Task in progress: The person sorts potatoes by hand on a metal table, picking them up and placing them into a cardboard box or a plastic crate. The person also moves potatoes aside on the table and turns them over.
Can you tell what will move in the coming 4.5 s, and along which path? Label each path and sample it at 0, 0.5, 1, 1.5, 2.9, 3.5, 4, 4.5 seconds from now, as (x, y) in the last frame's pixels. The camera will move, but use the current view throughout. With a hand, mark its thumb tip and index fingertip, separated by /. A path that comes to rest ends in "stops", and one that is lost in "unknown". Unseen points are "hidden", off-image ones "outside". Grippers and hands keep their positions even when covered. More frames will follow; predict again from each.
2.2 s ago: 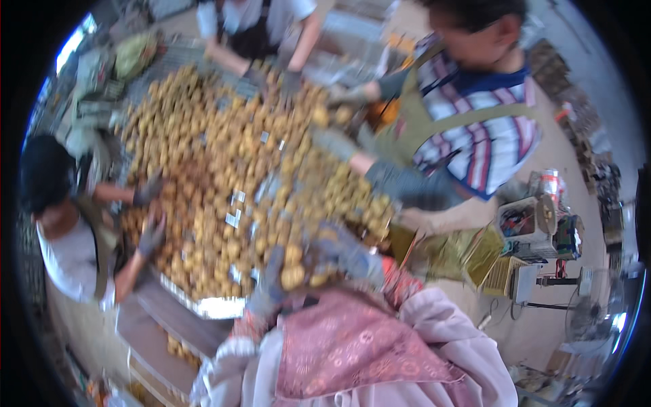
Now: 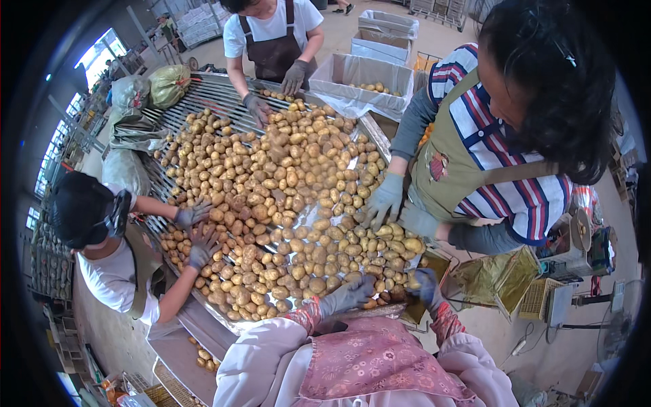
left hand: (370, 287)/(376, 280) (300, 280)/(302, 274) (346, 301)/(336, 293) (340, 302)/(335, 286) (309, 261)/(307, 252) (307, 271)/(305, 252) (285, 292)/(276, 267) (278, 286)/(270, 272)
right hand: (413, 273)/(412, 269) (401, 275)/(399, 273) (371, 303)/(362, 296) (363, 300)/(358, 287) (369, 289)/(358, 276) (368, 282)/(360, 271) (378, 291)/(366, 282) (375, 282)/(362, 274)

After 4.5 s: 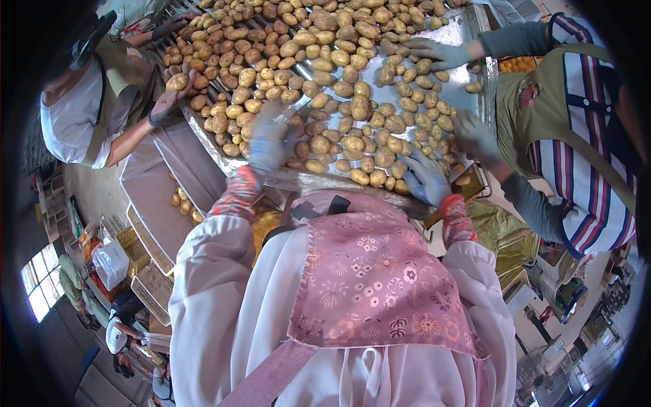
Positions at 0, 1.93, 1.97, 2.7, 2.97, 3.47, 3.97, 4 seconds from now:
left hand: (301, 130)/(297, 111) (288, 139)/(282, 123) (289, 136)/(282, 121) (307, 153)/(312, 126) (362, 160)/(371, 134) (355, 113)/(349, 95) (358, 121)/(369, 104) (355, 120)/(369, 104)
right hand: (411, 172)/(403, 156) (374, 162)/(366, 151) (365, 166)/(357, 151) (392, 182)/(384, 161) (396, 158)/(389, 147) (399, 153)/(391, 154) (447, 166)/(441, 163) (447, 165)/(442, 161)

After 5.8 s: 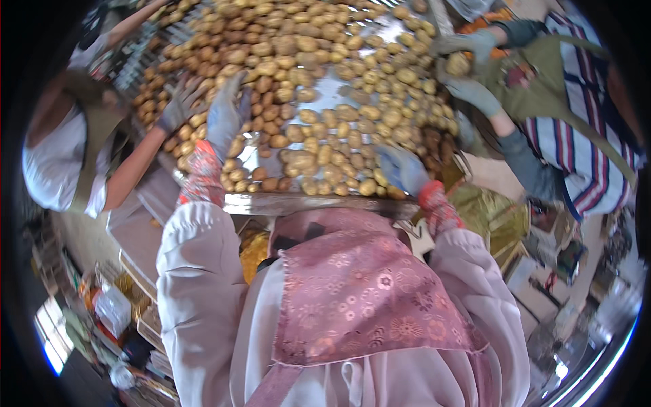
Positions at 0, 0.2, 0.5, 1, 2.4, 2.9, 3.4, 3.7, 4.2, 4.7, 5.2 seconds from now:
oval yellow potato: hidden hidden hidden (292, 134) (319, 151) (254, 175) hidden hidden hidden hidden hidden
round yellow potato: hidden hidden hidden hidden (337, 177) (267, 202) hidden hidden hidden hidden hidden
left hand: (251, 89)/(244, 72) (283, 83)/(259, 58) (284, 90)/(260, 70) (289, 134)/(291, 119) (299, 140)/(331, 132) (234, 170)/(261, 151) (162, 246)/(165, 238) (306, 178)/(310, 144) (342, 167)/(356, 149) (297, 176)/(301, 143) (331, 172)/(349, 159)
right hand: (380, 161)/(375, 152) (339, 181)/(331, 162) (397, 175)/(389, 161) (393, 100)/(378, 102) (373, 124)/(367, 120) (360, 168)/(348, 150) (379, 183)/(363, 168) (431, 176)/(432, 164) (398, 192)/(402, 172) (399, 191)/(392, 179) (368, 182)/(363, 172)

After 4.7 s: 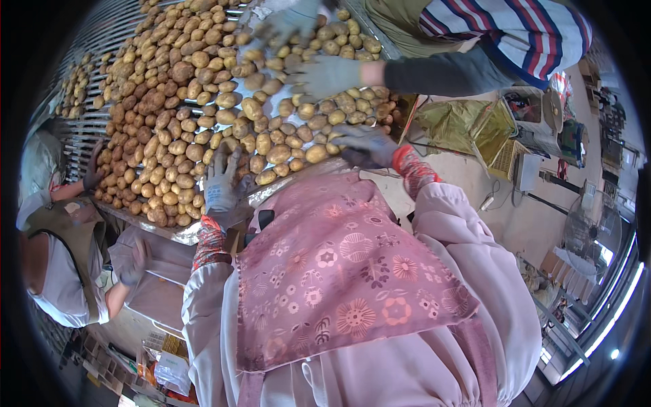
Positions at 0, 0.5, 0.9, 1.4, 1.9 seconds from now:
left hand: (251, 173)/(240, 142) (281, 154)/(292, 134) (260, 166)/(263, 140) (356, 177)/(367, 165) (355, 190)/(352, 184)
right hand: (355, 141)/(343, 133) (319, 146)/(309, 140) (340, 159)/(331, 151) (403, 159)/(400, 149) (435, 132)/(433, 122)

